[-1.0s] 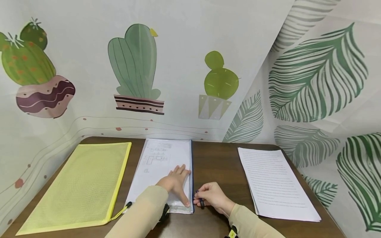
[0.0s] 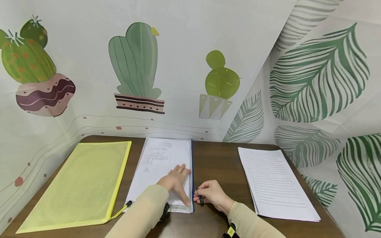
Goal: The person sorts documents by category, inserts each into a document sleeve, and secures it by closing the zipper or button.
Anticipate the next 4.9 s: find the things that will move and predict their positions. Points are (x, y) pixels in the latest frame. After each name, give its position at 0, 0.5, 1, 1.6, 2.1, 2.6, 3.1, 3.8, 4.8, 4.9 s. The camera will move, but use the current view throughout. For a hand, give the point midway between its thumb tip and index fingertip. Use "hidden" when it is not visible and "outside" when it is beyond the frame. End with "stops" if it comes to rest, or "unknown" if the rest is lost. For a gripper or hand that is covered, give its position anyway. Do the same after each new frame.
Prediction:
right hand: (196, 195) (196, 193) (196, 191) (196, 189) (195, 187) (195, 185) (196, 183) (195, 181) (195, 176) (195, 176)

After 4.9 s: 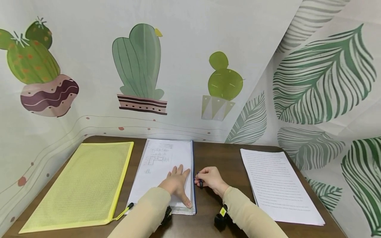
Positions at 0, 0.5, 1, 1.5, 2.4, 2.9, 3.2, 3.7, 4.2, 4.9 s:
left hand: (191, 188) (191, 188) (191, 187) (192, 187) (194, 189) (194, 192) (194, 194) (193, 194) (191, 196) (189, 192)
right hand: (197, 177) (197, 176) (197, 173) (197, 171) (199, 171) stops

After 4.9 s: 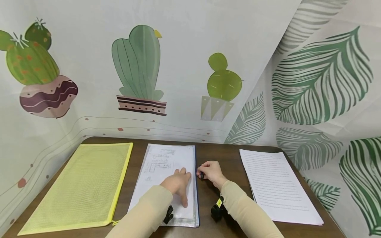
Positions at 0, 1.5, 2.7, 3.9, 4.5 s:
right hand: (199, 169) (199, 164) (199, 163) (199, 162) (199, 160)

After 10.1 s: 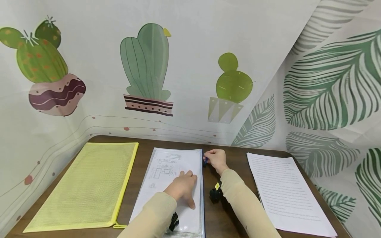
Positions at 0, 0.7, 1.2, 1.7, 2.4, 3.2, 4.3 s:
clear document sleeve with blue zipper: (172, 188) (172, 188) (172, 188) (173, 188) (172, 188) (177, 182) (177, 180)
left hand: (196, 194) (196, 195) (196, 195) (196, 195) (196, 195) (199, 187) (170, 173)
right hand: (205, 154) (205, 152) (206, 153) (206, 154) (206, 151) (215, 167) (255, 176)

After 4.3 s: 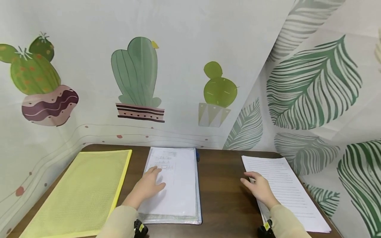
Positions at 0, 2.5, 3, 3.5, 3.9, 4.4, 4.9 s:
yellow mesh zipper pouch: (85, 191) (85, 192) (91, 189) (99, 186) (108, 183) (116, 180) (122, 179)
stack of printed white papers: (280, 191) (271, 190) (266, 189) (256, 187) (252, 186) (247, 182) (237, 178)
left hand: (163, 177) (115, 192) (117, 189) (123, 181) (129, 177) (136, 175) (141, 175)
right hand: (245, 176) (297, 190) (295, 184) (285, 183) (281, 183) (274, 180) (263, 177)

